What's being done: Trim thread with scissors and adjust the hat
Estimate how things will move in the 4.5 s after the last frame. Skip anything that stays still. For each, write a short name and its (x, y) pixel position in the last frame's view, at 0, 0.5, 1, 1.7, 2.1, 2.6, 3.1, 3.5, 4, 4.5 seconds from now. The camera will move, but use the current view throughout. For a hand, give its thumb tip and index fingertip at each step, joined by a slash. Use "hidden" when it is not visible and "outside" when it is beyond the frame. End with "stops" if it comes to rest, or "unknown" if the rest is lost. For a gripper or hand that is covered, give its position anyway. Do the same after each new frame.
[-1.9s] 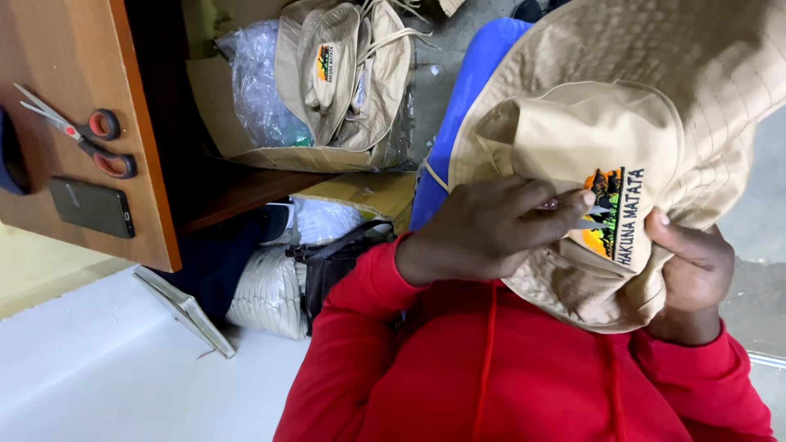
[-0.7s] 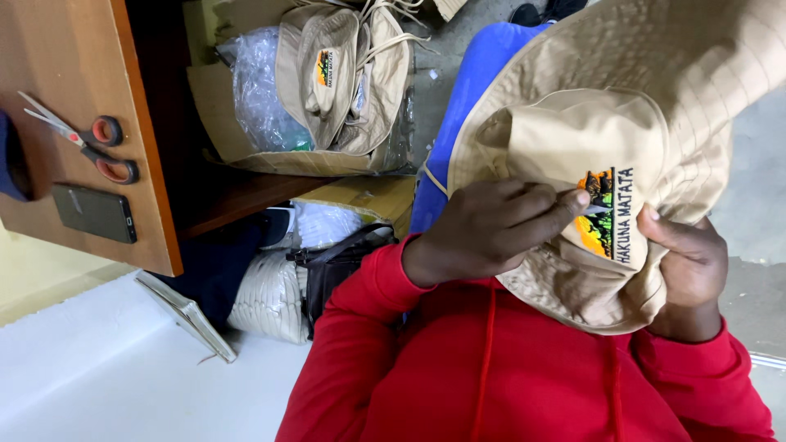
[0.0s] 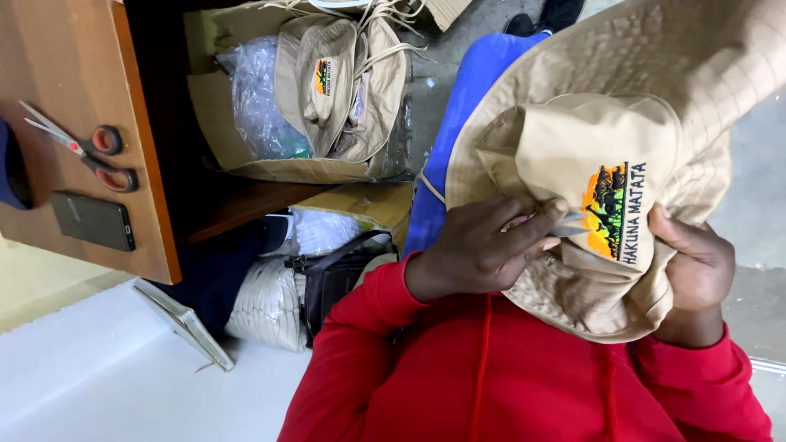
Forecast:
beige embroidered safari hat: (608, 169) (602, 163) (625, 164) (626, 145) (661, 125) (611, 143) (636, 164) (754, 144) (738, 172) (717, 179)
small thread snips: (562, 225) (553, 199) (558, 256) (564, 329) (572, 237) (560, 222) (543, 182) (594, 260) (598, 277) (595, 254)
left hand: (554, 235)/(560, 206) (544, 216)/(549, 179) (500, 157)/(509, 100) (569, 340)/(621, 339) (578, 251)/(601, 212) (567, 230)/(582, 191) (549, 195)/(571, 151) (577, 277)/(588, 239) (586, 291)/(597, 255) (574, 259)/(598, 235)
right hand: (655, 212)/(596, 183) (668, 217)/(595, 196) (638, 218)/(620, 162) (699, 174)/(682, 117) (643, 206)/(653, 148) (641, 179)/(613, 162) (582, 267)/(569, 244) (654, 264)/(650, 257) (647, 274)/(643, 272) (629, 271)/(622, 262)

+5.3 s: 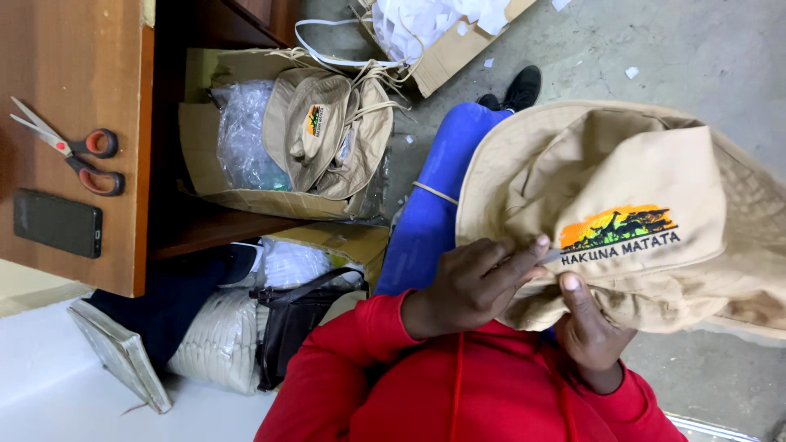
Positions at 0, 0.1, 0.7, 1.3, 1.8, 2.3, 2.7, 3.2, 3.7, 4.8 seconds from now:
beige embroidered safari hat: (626, 215) (625, 210) (602, 193) (601, 196) (597, 197) (589, 200) (587, 198) (585, 197) (586, 198) (580, 197)
left hand: (542, 269)/(544, 243) (533, 270)/(542, 247) (545, 281)/(559, 249) (544, 280)/(556, 251) (540, 283)/(550, 251) (529, 269)/(537, 237) stops
right hand: (574, 278)/(589, 253) (561, 278)/(563, 265) (589, 250)/(587, 221) (589, 246)/(580, 228) (581, 253)/(576, 322) (582, 257)/(566, 231) (583, 258)/(578, 315) (582, 256)/(580, 318) (582, 257)/(554, 236) (567, 264)/(555, 242)

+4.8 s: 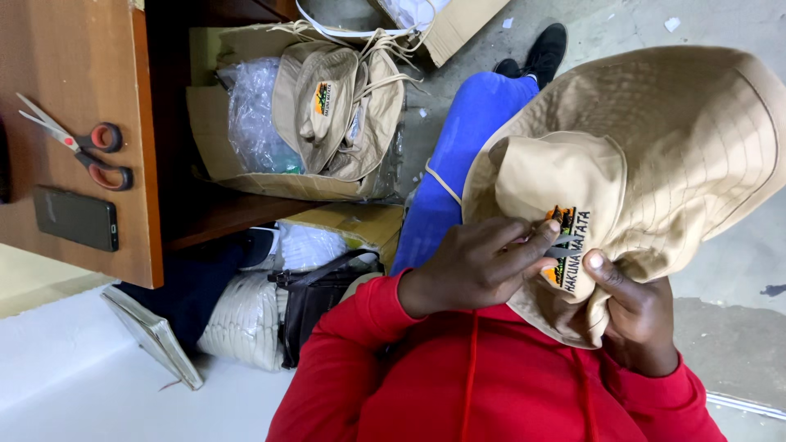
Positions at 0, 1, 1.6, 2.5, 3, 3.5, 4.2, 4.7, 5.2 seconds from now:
beige embroidered safari hat: (608, 178) (603, 180) (598, 184) (604, 185) (610, 172) (530, 135) (539, 144) (532, 149) (531, 151)
small thread snips: (553, 247) (551, 240) hidden hidden hidden hidden (462, 182) hidden hidden
white embroidery backing paper: hidden hidden hidden hidden hidden (523, 183) (505, 203) (507, 215) (522, 198)
left hand: (553, 262)/(559, 228) (540, 244)/(557, 224) (519, 323)/(556, 336) (500, 234)/(535, 216) (497, 208)/(518, 168) (478, 241)/(513, 213) (488, 195)/(493, 190) (515, 195)/(516, 182) (516, 152)/(512, 160)
right hand: (592, 253)/(579, 228) (585, 250)/(597, 329) (599, 247)/(590, 207) (615, 260)/(590, 228) (603, 252)/(595, 262) (513, 234)/(508, 228) (529, 182)/(521, 154) (529, 194)/(523, 183) (556, 161)/(553, 163)

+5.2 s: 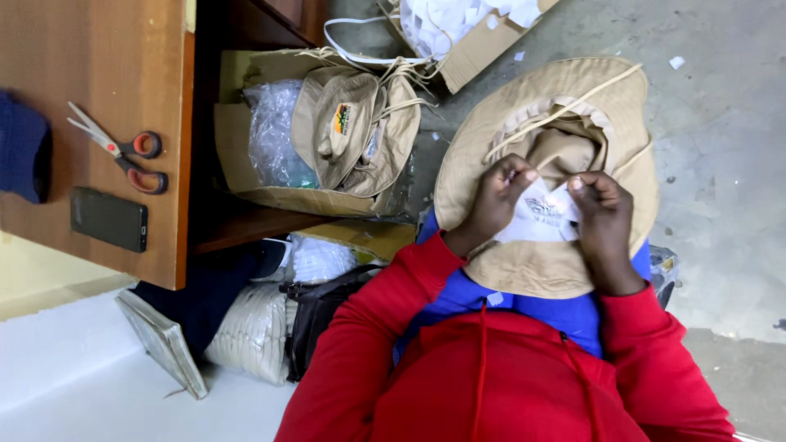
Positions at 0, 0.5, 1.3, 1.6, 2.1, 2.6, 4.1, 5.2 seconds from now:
beige embroidered safari hat: (548, 172) (555, 169) (559, 175) (552, 189) (560, 178) (567, 170) (556, 166) (586, 190)
small thread snips: hidden hidden (514, 197) (501, 186) hidden hidden (485, 185) (502, 201)
white embroidery backing paper: (538, 216) (536, 203) (531, 230) (536, 228) (464, 265) (489, 261) (494, 227) (512, 242)
left hand: (534, 172)/(530, 179) (506, 174)/(508, 171) (545, 197)/(545, 200) (539, 191)/(544, 194) (510, 243)/(502, 242) (513, 216)/(527, 216) (500, 185)/(510, 158) (536, 211)/(527, 213)
right hand: (572, 182)/(569, 184) (676, 198)/(688, 190) (538, 216)/(544, 219) (554, 209)/(550, 218) (538, 202)/(553, 206) (518, 193)/(536, 212) (537, 195)/(546, 167) (536, 196)/(573, 220)

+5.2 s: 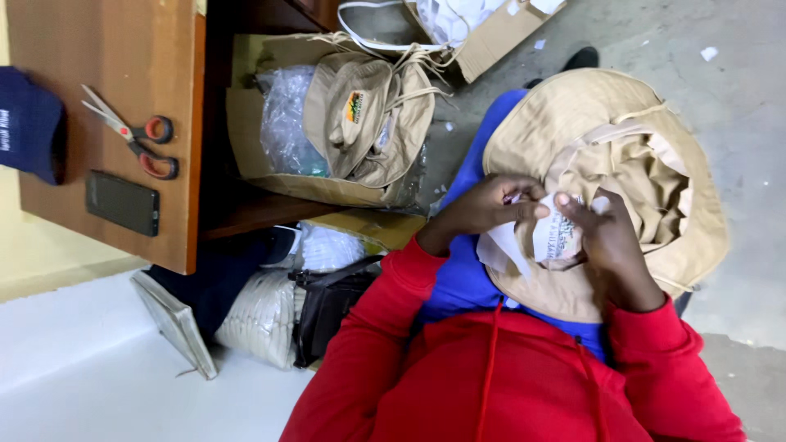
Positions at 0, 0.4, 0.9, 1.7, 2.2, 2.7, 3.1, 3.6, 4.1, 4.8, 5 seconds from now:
white embroidery backing paper: (522, 242) (527, 242) (529, 244) (527, 252) (531, 254) (532, 248) (532, 258) (537, 260) (536, 272) (541, 275) (540, 280)
left hand: (548, 211)/(539, 212) (545, 210)/(530, 212) (554, 207)/(544, 211) (556, 214)/(536, 204) (556, 227)/(551, 229) (549, 227)/(539, 222) (545, 246)/(537, 236) (547, 248)/(535, 237) (549, 280)/(555, 276) (565, 246)/(554, 237) (564, 254)/(551, 240)
right hand: (549, 195)/(587, 221) (556, 199)/(577, 226) (568, 196)/(556, 198) (562, 202)/(567, 216) (554, 195)/(563, 212) (560, 186)/(575, 227) (549, 197)/(555, 219) (544, 228)/(556, 242) (572, 212)/(576, 226) (566, 227)/(574, 232) (568, 225)/(576, 235)

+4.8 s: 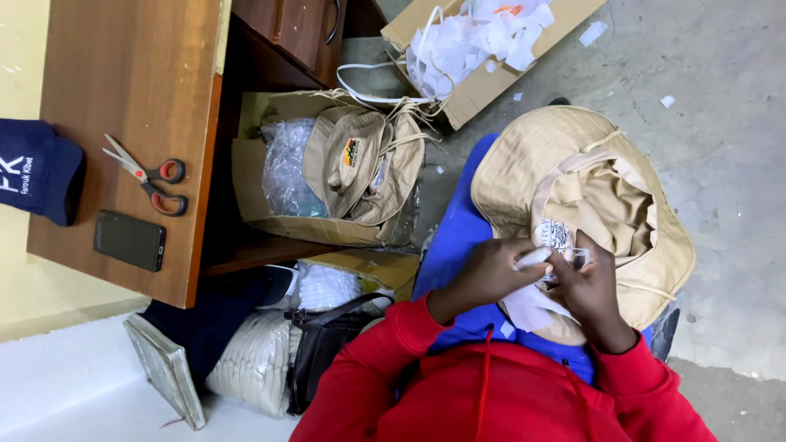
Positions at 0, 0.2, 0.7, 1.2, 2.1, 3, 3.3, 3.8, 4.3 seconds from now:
beige embroidered safari hat: (582, 219) (581, 220) (584, 223) (581, 218) (579, 212) (544, 325) (522, 319) (499, 273) (527, 215)
small thread snips: hidden hidden hidden hidden hidden (517, 298) (486, 300) (416, 218) hidden
white embroidery backing paper: (531, 295) (529, 303) (541, 302) (513, 311) (571, 227) (557, 146) (357, 45) stops
left hand: (549, 265)/(539, 258) (549, 272)/(537, 262) (539, 274)/(540, 279) (544, 276)/(533, 270) (559, 222)/(554, 210) (539, 313)/(546, 301) (503, 314)/(509, 309) (440, 231)/(449, 213) (525, 310)/(551, 294)
right hand: (551, 250)/(559, 256) (552, 248)/(561, 257) (545, 242)/(559, 253) (548, 239)/(561, 250) (585, 267)/(591, 204) (573, 170)/(562, 163) (558, 64)/(537, 68) (564, 208)/(565, 198) (444, 251)/(435, 227)

